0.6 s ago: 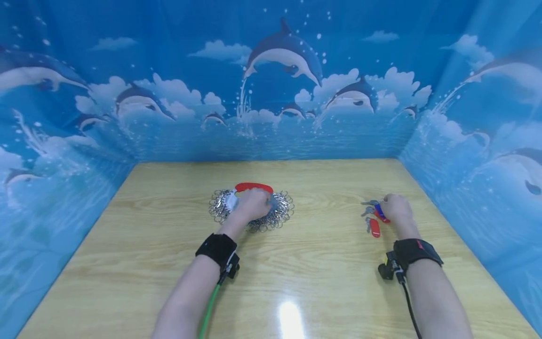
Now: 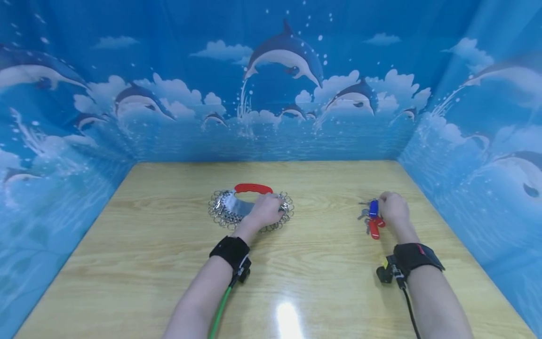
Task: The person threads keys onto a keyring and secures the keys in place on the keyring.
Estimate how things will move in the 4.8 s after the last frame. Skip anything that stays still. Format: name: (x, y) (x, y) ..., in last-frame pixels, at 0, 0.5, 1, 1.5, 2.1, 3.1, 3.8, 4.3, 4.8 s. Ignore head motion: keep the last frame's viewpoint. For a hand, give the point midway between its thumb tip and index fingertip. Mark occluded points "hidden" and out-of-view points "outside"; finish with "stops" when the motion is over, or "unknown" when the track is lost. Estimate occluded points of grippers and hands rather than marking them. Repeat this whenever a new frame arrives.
key with blue tag: (373, 206) (367, 191) (344, 194) (343, 196) (351, 199) (355, 198) (355, 200) stops
left hand: (282, 210) (291, 205) (290, 206) (292, 206) (292, 205) (291, 210) (289, 209) (290, 206) (292, 202)
right hand: (379, 199) (372, 183) (347, 185) (345, 190) (353, 190) (357, 190) (356, 192) stops

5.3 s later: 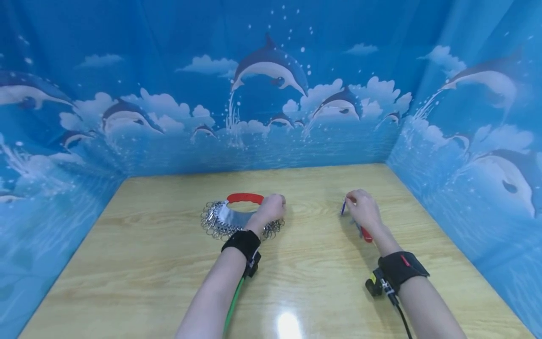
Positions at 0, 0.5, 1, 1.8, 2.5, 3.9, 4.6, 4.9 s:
key with blue tag: (344, 207) (338, 206) (339, 208) (334, 210) (318, 211) (284, 211) stops
left hand: (280, 208) (272, 208) (268, 209) (270, 210) (277, 210) (273, 213) stops
right hand: (346, 199) (341, 199) (342, 201) (333, 201) (314, 204) (282, 207) stops

